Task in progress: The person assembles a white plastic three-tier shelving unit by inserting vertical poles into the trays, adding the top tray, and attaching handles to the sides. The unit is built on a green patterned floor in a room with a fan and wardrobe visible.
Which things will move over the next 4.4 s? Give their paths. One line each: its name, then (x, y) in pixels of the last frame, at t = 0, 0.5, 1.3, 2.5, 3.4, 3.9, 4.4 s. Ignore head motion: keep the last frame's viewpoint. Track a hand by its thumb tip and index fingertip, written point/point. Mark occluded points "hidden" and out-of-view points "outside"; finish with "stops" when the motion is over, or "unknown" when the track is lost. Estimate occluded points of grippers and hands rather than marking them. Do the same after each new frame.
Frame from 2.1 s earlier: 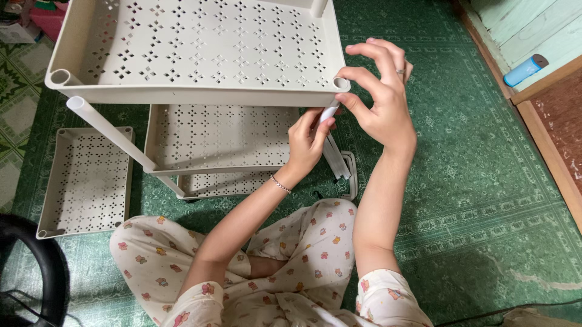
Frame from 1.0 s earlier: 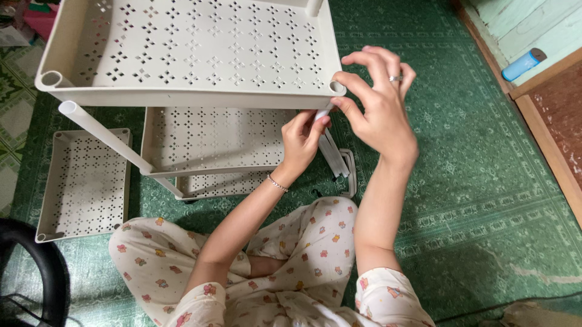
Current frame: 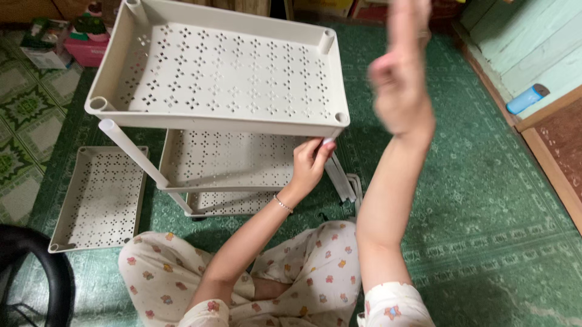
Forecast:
white plastic tiered shelving unit: (232, 118) (226, 121) (220, 111) (224, 117) (225, 115) (230, 113) (226, 119)
left hand: (330, 143)/(331, 143) (323, 149)/(327, 148) (200, 152)/(220, 154) (297, 124)/(292, 112) (299, 138)/(298, 132) (301, 138)/(303, 137) (282, 153)/(289, 148)
right hand: (350, 61)/outside (334, 65)/(331, 26) (313, 87)/(309, 79) (303, 107)/(285, 96) (255, 119)/(247, 53) (240, 132)/(221, 76) (296, 71)/(292, 78)

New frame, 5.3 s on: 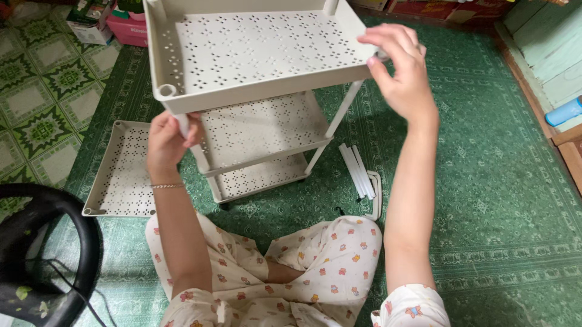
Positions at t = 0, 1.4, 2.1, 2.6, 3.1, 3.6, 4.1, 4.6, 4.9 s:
white plastic tiered shelving unit: (259, 95) (250, 91) (248, 92) (250, 93) (248, 90) (258, 97) (246, 100) (255, 97) (249, 97)
left hand: (174, 117)/(197, 116) (344, 114)/(343, 105) (345, 114)/(345, 106) (345, 120)/(350, 120) (346, 120)/(349, 122) (346, 126)/(352, 133) (284, 139)/(295, 152) (208, 113)/(228, 130) (184, 110)/(182, 100)
right hand: (369, 61)/(358, 43) (353, 99)/(351, 81) (352, 104)/(348, 84) (352, 58)/outside (346, 32)/outside (334, 70)/(330, 34) (360, 65)/(340, 56) (331, 85)/(317, 77) (324, 91)/(307, 84)

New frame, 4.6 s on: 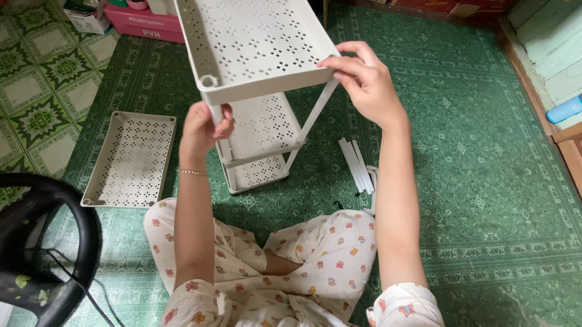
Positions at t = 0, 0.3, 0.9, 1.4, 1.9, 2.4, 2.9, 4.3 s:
white plastic tiered shelving unit: (257, 86) (251, 85) (247, 85) (245, 85) (251, 82) (249, 85) (249, 87) (250, 104)
left hand: (209, 102)/(229, 119) (183, 98)/(182, 88) (323, 102)/(322, 87) (319, 105)/(324, 92) (317, 98)/(323, 88) (315, 99)/(320, 97) (320, 106)/(324, 110) (321, 113)/(320, 121)
right hand: (336, 75)/(322, 66) (328, 81)/(311, 72) (314, 81)/(310, 73) (314, 76)/(305, 70) (319, 72)/(311, 66) (319, 80)/(311, 73) (281, 57)/outside (317, 87)/(300, 64)

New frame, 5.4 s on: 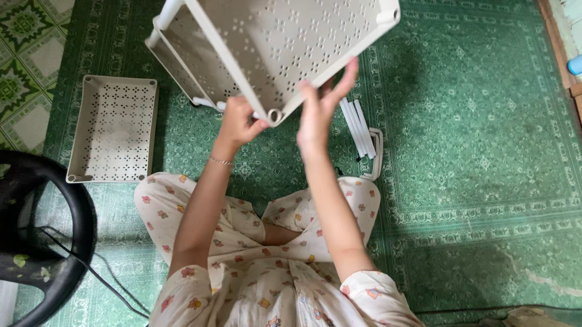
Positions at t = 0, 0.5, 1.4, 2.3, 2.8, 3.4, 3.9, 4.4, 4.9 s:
white plastic tiered shelving unit: (259, 50) (285, 61) (264, 75) (260, 94) (260, 94) (259, 92) (260, 95) (260, 93) (258, 87)
white plastic pole: hidden hidden hidden (347, 119) (348, 120) (337, 145) (332, 148) (327, 146) (328, 139)
left hand: (268, 124)/(263, 116) (248, 147)/(250, 118) (204, 124)/(202, 113) (209, 143)/(195, 136) (284, 152)/(283, 144) (308, 114)/(324, 105) (308, 109)/(322, 101) stops
right hand: (307, 84)/(353, 59) (335, 105)/(338, 103) (285, 140)/(284, 141) (348, 145)/(357, 136) (345, 143)/(352, 140) (339, 171)/(339, 158) (334, 173)/(334, 159) (327, 171)/(329, 159) (325, 165)/(329, 150)

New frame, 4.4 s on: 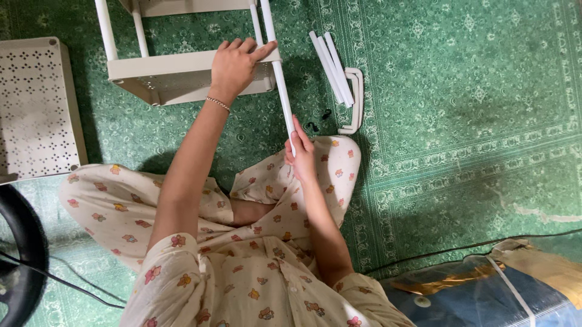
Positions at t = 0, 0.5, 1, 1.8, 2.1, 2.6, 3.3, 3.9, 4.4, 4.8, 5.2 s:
white plastic tiered shelving unit: (191, 38) (184, 31) (178, 31) (175, 32) (171, 32) (173, 36) (166, 41) (198, 54) (213, 61) (218, 60) (219, 60)
white plastic pole: (326, 68) (326, 68) (326, 68) (326, 68) (326, 68) (326, 68) (325, 64) (285, 121) (197, 142) (172, 131) (165, 130)
left hand: (255, 58)/(276, 40) (254, 58)/(273, 40) (253, 62)/(270, 30) (275, 38)/(269, 53) (274, 35)/(265, 45) (272, 37)/(265, 42) (271, 39)/(269, 9) (110, 62)/(103, 48) (121, 79)/(125, 64) (126, 82)/(144, 73) (128, 79)/(142, 78)
right hand: (294, 134)/(294, 118) (290, 127)/(292, 108) (286, 129)/(291, 117) (290, 133)/(284, 144) (296, 129)/(284, 140) (348, 90)/(354, 86) (341, 94)/(347, 86) (303, 143)/(311, 133) (220, 170)/(218, 156) (196, 166)/(194, 150) (183, 172)/(182, 155)

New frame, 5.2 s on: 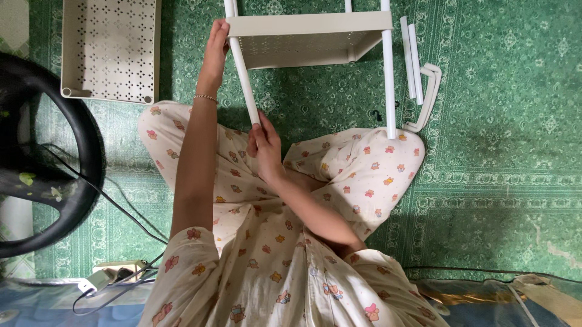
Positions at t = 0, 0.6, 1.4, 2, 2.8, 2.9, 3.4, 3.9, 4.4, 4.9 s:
white plastic tiered shelving unit: (309, 25) (311, 31) (316, 26) (306, 20) (336, 10) (335, 9) (319, 5) (302, 5) (299, 11) (295, 7)
white plastic pole: (389, 84) (389, 84) (389, 84) (389, 84) (420, 60) (399, 68) (281, 35) (257, 55) (269, 60) (269, 60)
white plastic pole: (246, 84) (247, 95) (248, 95) (233, 101) (246, 102) (242, 104) (255, 97) (262, 97) (269, 98) (269, 98)
white plastic pole: (408, 58) (408, 58) (408, 58) (408, 58) (408, 58) (408, 58) (408, 58) (408, 58) (408, 58) (391, 56)
left hand: (224, 26)/(234, 28) (232, 28)/(233, 36) (252, 22)/(253, 24) (307, 40)/(304, 2) (309, 9)/outside (306, 12)/outside (263, 10)/outside (250, 23)/(252, 18) outside (327, 1)/outside
right hand: (256, 127)/(256, 112) (254, 124)/(249, 108) (256, 120)/(246, 137) (309, 113)/(303, 108) (358, 52)/(369, 47) (365, 38)/(368, 34) (368, 1)/(362, 11) (346, 11)/(350, 5) (357, 69)/(372, 49) (375, 86)/(395, 74)

